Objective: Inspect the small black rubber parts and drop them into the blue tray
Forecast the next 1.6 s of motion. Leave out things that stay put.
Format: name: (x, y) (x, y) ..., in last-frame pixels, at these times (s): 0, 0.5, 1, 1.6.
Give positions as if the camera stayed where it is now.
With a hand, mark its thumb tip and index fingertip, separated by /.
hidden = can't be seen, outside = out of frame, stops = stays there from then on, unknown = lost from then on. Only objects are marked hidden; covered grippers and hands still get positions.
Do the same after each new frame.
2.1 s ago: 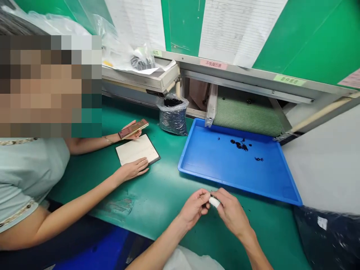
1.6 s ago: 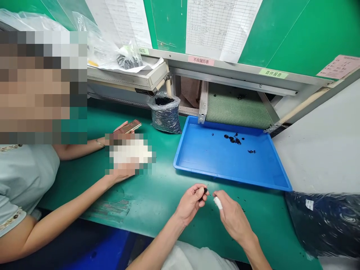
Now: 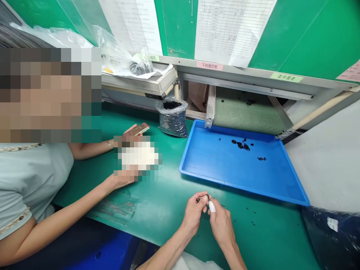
right hand: (213, 204)/(207, 204) (216, 204)/(208, 198) (220, 205)/(212, 201) (214, 205)/(207, 203)

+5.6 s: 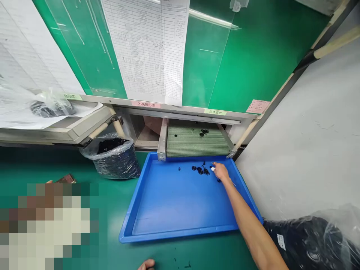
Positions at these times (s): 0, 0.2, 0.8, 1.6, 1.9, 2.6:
right hand: (213, 168)/(213, 166) (213, 173)/(209, 172) outside outside outside outside

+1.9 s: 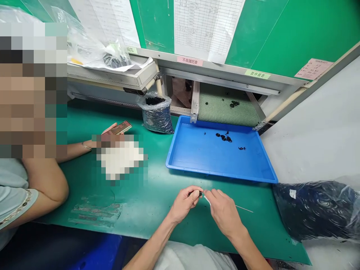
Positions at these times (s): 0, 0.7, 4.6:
left hand: (199, 190)/(203, 192) (200, 185)/(203, 187) (242, 104)/(237, 102)

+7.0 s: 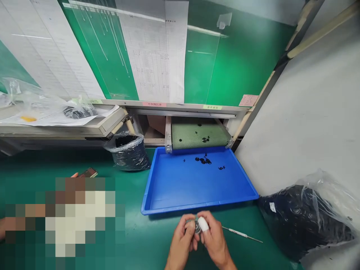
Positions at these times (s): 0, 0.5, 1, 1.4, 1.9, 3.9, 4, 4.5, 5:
round glossy black rubber part: (197, 226) (190, 211) (188, 217) (186, 226) (195, 244) (182, 222) (185, 216) (195, 234) (192, 242)
left hand: (194, 217)/(196, 218) (182, 205)/(188, 203) (185, 211)/(189, 208) (184, 215)/(188, 213) (192, 240)/(195, 244) (182, 209)/(187, 211) (184, 208)/(188, 208) (195, 232)/(195, 230) (192, 236)/(196, 235)
right hand: (203, 219)/(198, 216) (199, 219)/(193, 208) (198, 225)/(189, 211) (200, 227)/(190, 217) (198, 251)/(193, 244) (191, 190)/(186, 186) (195, 202)/(190, 197) (227, 233)/(217, 222) (224, 241)/(214, 234)

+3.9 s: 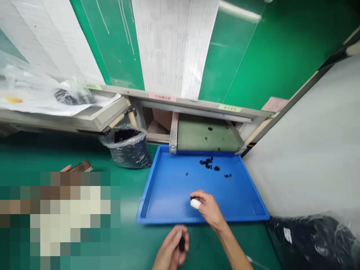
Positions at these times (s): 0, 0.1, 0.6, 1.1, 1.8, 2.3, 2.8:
thin metal trimming tool: (252, 261) (252, 261) (251, 262) (241, 268) outside outside hidden
round glossy black rubber part: (182, 244) (186, 238) (196, 261) outside (186, 268) (185, 265) (182, 255)
left hand: (183, 228)/(187, 228) (185, 227)/(190, 227) (197, 261)/(196, 254) (193, 267)/(197, 263) (185, 264)/(188, 264) (185, 262)/(187, 260) (182, 246)/(187, 242)
right hand: (194, 203)/(189, 197) (198, 220)/(192, 212) (232, 261)/(221, 244) outside/(217, 262) outside/(190, 266) outside/(191, 262) (209, 252)/(200, 244)

